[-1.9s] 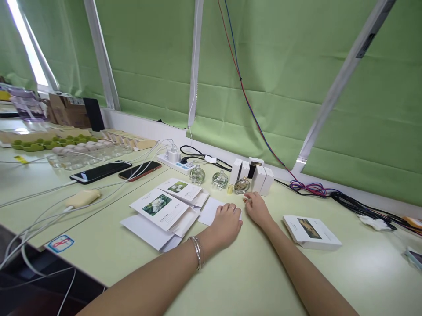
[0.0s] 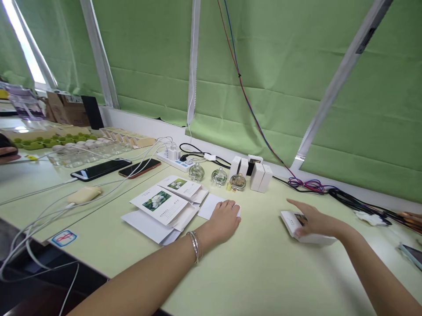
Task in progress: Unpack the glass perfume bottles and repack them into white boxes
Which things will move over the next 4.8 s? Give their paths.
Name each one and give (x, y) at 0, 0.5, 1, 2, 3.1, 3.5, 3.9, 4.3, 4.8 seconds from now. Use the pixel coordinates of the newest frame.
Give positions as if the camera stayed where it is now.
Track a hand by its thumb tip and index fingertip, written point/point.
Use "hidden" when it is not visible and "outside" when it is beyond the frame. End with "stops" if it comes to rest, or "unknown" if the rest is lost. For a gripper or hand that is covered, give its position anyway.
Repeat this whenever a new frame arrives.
white box with yellow flower picture: (307, 228) (269, 222) (272, 221) (273, 216) (271, 216) (273, 220) (274, 219) (281, 206) (234, 206)
left hand: (239, 217)/(240, 213) (262, 237)/(259, 229) (262, 233)/(263, 224) (254, 221)/(255, 220) (257, 216)/(254, 207) (257, 211)/(251, 204) (254, 213)/(245, 195) (236, 220)/(234, 219) (228, 234)/(234, 237)
right hand: (295, 229)/(285, 202) (265, 231)/(270, 209) (263, 238)/(271, 207) (288, 224)/(277, 216) (293, 218)/(285, 212) (297, 214)/(281, 215) (284, 218)/(281, 215) (292, 209)/(291, 206) (247, 206)/(245, 211)

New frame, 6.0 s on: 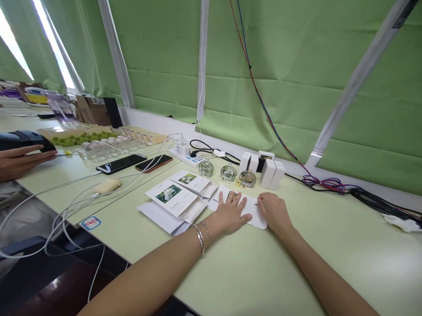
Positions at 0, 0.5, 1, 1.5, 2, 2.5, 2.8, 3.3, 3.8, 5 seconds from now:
white box with yellow flower picture: (241, 207) (240, 207) (237, 207) (241, 206) (243, 201) (240, 198) stops
white box with white gardenia picture: (245, 163) (244, 163) (260, 181) (289, 217) (291, 222) (292, 237) (289, 235) (300, 233) (295, 231) (291, 245)
left hand: (252, 215)/(246, 199) (252, 217)/(247, 202) (252, 218)/(247, 202) (253, 216)/(249, 200) (255, 214)/(255, 196) (278, 234)/(289, 217) (279, 233)/(269, 208) (275, 230)/(276, 200) (284, 240)/(294, 224) (274, 241)/(270, 232)
right hand: (261, 199)/(258, 202) (243, 162)/(246, 151) unknown

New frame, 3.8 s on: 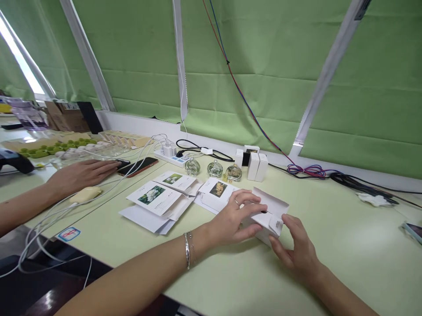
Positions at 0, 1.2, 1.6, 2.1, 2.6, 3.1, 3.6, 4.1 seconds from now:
white box with white gardenia picture: (266, 218) (267, 231) (280, 231) (303, 219) (313, 218) stops
round clear glass perfume bottle: hidden hidden (259, 235) (268, 237) (257, 238) (253, 239) (272, 220) (263, 231)
silver perfume cap: hidden hidden hidden (256, 220) (261, 223) (245, 206) (254, 244) (249, 249)
left hand: (261, 228)/(268, 211) (254, 230)/(251, 223) (259, 239)/(256, 230) (257, 227)/(257, 217) (264, 231)/(266, 225) (247, 210)/(252, 209) (252, 250)/(256, 246) (261, 234)/(262, 219)
right hand: (274, 235)/(285, 217) (274, 255)/(262, 214) (299, 254)/(276, 218) (305, 218)/(291, 199) (253, 244)/(252, 237) (252, 246)/(256, 243) (270, 223)/(275, 224) (259, 234)/(261, 232)

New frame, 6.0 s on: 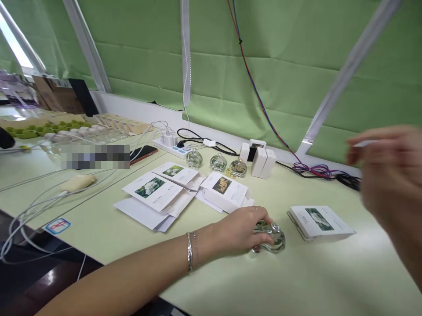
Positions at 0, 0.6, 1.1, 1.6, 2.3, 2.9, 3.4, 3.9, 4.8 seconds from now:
round clear glass perfume bottle: (270, 237) (269, 239) (269, 237) (269, 239) (268, 239) (268, 239) (280, 210) (260, 176) (254, 174)
silver perfume cap: (255, 253) (255, 253) (255, 253) (238, 262) (246, 215) (252, 182) (252, 182) hidden hidden
right hand: (351, 151)/(329, 155) (250, 173)/(249, 174) (268, 266)/(257, 247) (253, 271)/(250, 276) (270, 215)/(260, 203) (272, 194)/(268, 190) (285, 212)/(284, 206) (262, 176)/(263, 173) (275, 191)/(268, 188)

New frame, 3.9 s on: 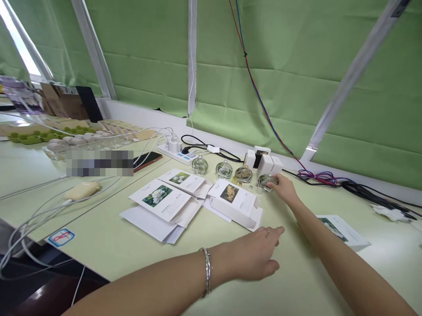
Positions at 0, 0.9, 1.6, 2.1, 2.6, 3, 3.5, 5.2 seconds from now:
white box with white gardenia picture: (341, 232) (341, 232) (307, 250) (305, 251) (316, 246) (320, 245) (321, 250) (219, 281)
plain white cardboard insert: hidden hidden hidden hidden (283, 245) (221, 270) (234, 277) (247, 255)
left hand: (280, 271)/(285, 232) (277, 268)/(287, 247) (281, 264)/(289, 231) (287, 245)/(276, 213) (260, 242)/(259, 217) (200, 245)/(198, 229) (238, 304)/(246, 260) (301, 314)/(299, 270)
right hand: (269, 183)/(270, 179) (285, 199)/(277, 195) (315, 272)/(303, 226) (309, 264)/(307, 227) (327, 263)/(318, 226) (320, 261)/(314, 227) (327, 269)/(312, 232) (209, 302)/(209, 256)

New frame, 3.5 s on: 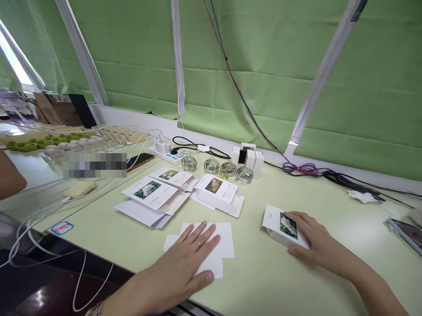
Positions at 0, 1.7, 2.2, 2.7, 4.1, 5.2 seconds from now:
white box with white gardenia picture: (286, 228) (196, 255) (195, 244) (197, 240) stops
plain white cardboard insert: (204, 248) (201, 215) stops
white perfume box with printed text: (235, 155) (235, 155) (235, 155) (235, 155) (267, 195) (273, 221)
left hand: (211, 272)/(221, 239) (260, 275)/(264, 244) (202, 256)/(203, 223) (262, 223)/(266, 219) (255, 217)/(256, 198) (259, 215)/(263, 201)
right hand: (292, 244)/(284, 216) (188, 273)/(190, 238) (232, 270)/(225, 244) (318, 243)/(303, 224) (276, 183)/(274, 176) (283, 217)/(287, 203)

